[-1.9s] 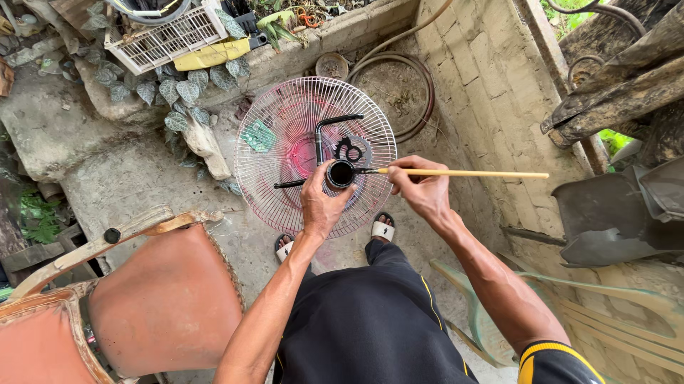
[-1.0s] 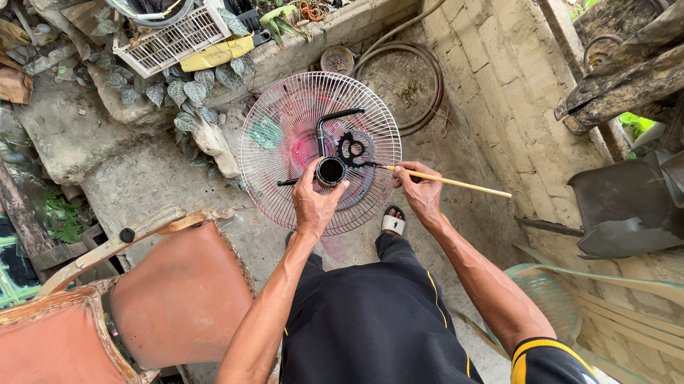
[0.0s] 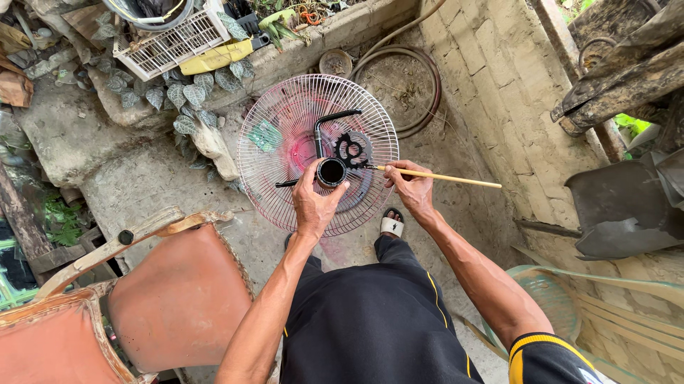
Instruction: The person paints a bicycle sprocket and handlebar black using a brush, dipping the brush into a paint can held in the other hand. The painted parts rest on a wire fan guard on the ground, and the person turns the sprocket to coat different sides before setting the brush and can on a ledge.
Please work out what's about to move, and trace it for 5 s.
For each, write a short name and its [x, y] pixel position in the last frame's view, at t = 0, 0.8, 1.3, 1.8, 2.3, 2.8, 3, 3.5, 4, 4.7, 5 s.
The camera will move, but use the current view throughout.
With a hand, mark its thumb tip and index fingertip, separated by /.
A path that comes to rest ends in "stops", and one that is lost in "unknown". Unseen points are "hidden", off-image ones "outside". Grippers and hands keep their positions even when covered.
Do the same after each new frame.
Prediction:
long wooden paintbrush: [433, 176] [440, 169] [443, 164] [445, 166] [445, 165] [448, 165] [444, 164] [443, 168] [439, 167] [452, 154] [460, 147]
right hand: [389, 167]/[387, 164] [396, 161]/[394, 159] [405, 155]/[402, 152] [408, 153]/[406, 151] [406, 153]/[405, 151] [409, 154]/[408, 153] [402, 155]/[400, 153] [403, 159]/[401, 158] [396, 161]/[394, 159] [408, 144]/[407, 142] [387, 154]/[384, 150]

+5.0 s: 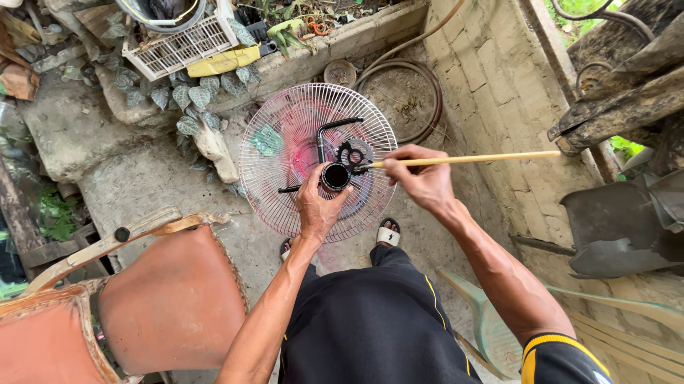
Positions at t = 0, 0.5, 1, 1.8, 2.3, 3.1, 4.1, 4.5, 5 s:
small can of black paint: [336, 177] [343, 178] [344, 176] [329, 180] [322, 182] [321, 180] [326, 180] stops
long wooden paintbrush: [460, 160] [426, 166] [426, 168] [447, 158] [425, 152] [433, 152] [434, 156] [442, 165] [437, 166]
left hand: [351, 189]/[327, 164] [360, 190]/[337, 162] [359, 190]/[337, 162] [345, 191]/[322, 167] [337, 192]/[313, 169] [338, 191]/[315, 167] [342, 191]/[321, 167] stops
right hand: [388, 163]/[385, 159] [368, 170]/[370, 164] [368, 171]/[372, 166] [407, 146]/[405, 146] [385, 139]/[384, 138] [394, 139]/[393, 139] [395, 142]/[394, 142] [406, 152]/[404, 152] [395, 157]/[394, 155]

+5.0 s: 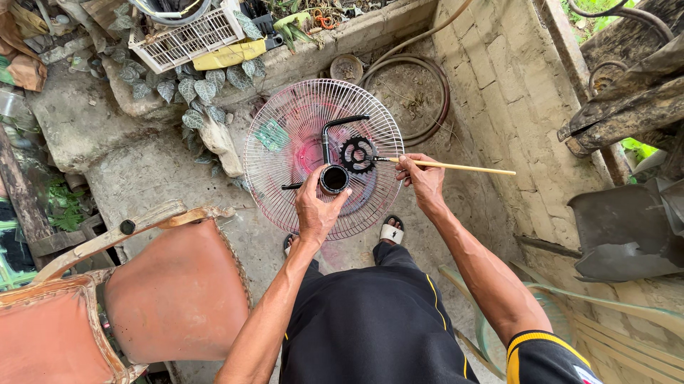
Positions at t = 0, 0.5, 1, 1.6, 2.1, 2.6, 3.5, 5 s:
small can of black paint: [333, 179] [336, 179] [335, 179] [341, 179] [348, 180] [349, 180] [336, 182] [335, 182]
long wooden paintbrush: [442, 165] [444, 168] [444, 165] [457, 171] [435, 175] [437, 176] [446, 167] [448, 163]
left hand: [350, 191]/[328, 166] [351, 191]/[329, 167] [350, 191]/[328, 167] [356, 192]/[333, 165] [364, 193]/[341, 165] [365, 193]/[342, 165] [351, 193]/[329, 168] [350, 192]/[327, 167]
right hand: [401, 155]/[400, 153] [403, 158]/[402, 156] [402, 154]/[402, 153] [392, 170]/[389, 166] [374, 175]/[375, 171] [378, 175]/[379, 171] [408, 156]/[407, 157] [411, 152]/[411, 152]

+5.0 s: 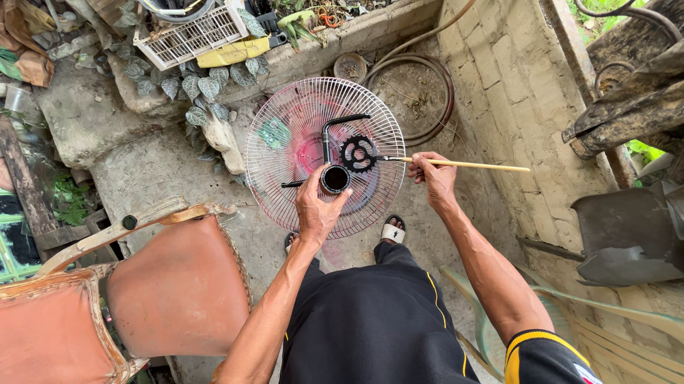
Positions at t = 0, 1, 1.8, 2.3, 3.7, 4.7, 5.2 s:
long wooden paintbrush: [449, 163] [451, 158] [450, 161] [450, 166] [457, 149] [446, 146] [446, 147]
right hand: [412, 152]/[412, 152] [411, 146]/[410, 146] [413, 149]/[412, 150] [413, 155]/[412, 155] [416, 138]/[416, 138] [405, 135]/[404, 135] [405, 134]/[405, 134]

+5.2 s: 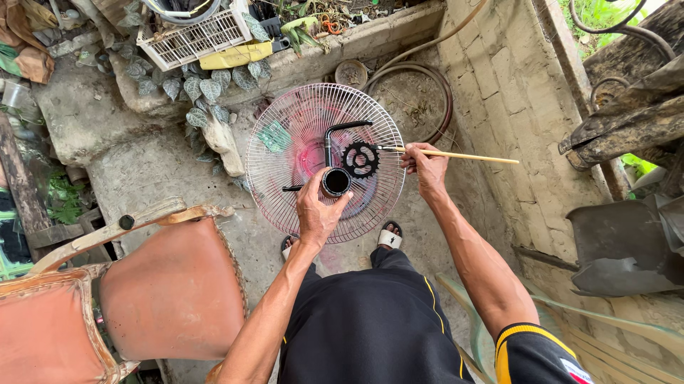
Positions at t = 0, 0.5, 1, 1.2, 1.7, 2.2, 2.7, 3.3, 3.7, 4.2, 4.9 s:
long wooden paintbrush: [446, 155] [448, 153] [447, 153] [455, 161] [447, 171] [454, 176] [456, 172] [463, 193] [450, 174] [437, 170] [458, 158]
right hand: [406, 141]/[405, 141] [409, 138]/[407, 137] [406, 142]/[405, 142] [414, 146]/[413, 147] [409, 161]/[408, 161] [417, 160]/[416, 161] [409, 158]/[407, 155] [440, 156]/[432, 144] [445, 156]/[440, 152] [424, 170]/[440, 175] [434, 156]/[444, 155]

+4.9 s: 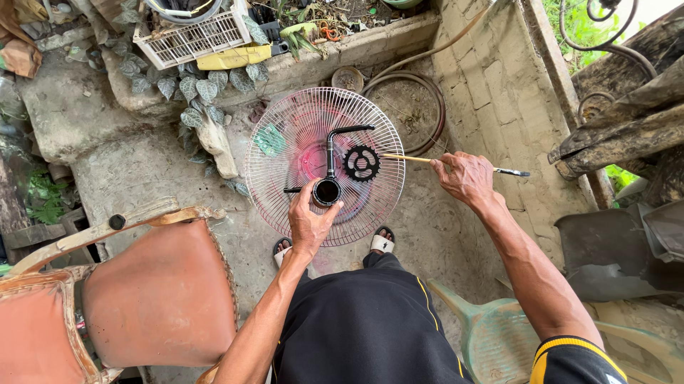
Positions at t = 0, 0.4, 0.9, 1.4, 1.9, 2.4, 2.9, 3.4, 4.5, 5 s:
small can of black paint: [326, 193] [323, 192] [331, 192] [362, 189] [478, 216] outside outside outside hidden hidden
long wooden paintbrush: [454, 164] [440, 164] [488, 192] [517, 239] [618, 378] outside outside outside hidden hidden
left hand: [341, 204]/[320, 179] [338, 203]/[316, 179] [345, 203]/[326, 177] [375, 202]/[363, 173] [478, 239]/[488, 203] outside outside outside [667, 266]/[666, 204] [423, 205]/[413, 185]
right hand: [432, 162]/[441, 162] [432, 166]/[439, 168] [461, 181]/[463, 176] [513, 242]/[530, 208] [612, 367]/[653, 358] outside outside outside outside [463, 196]/[478, 166]

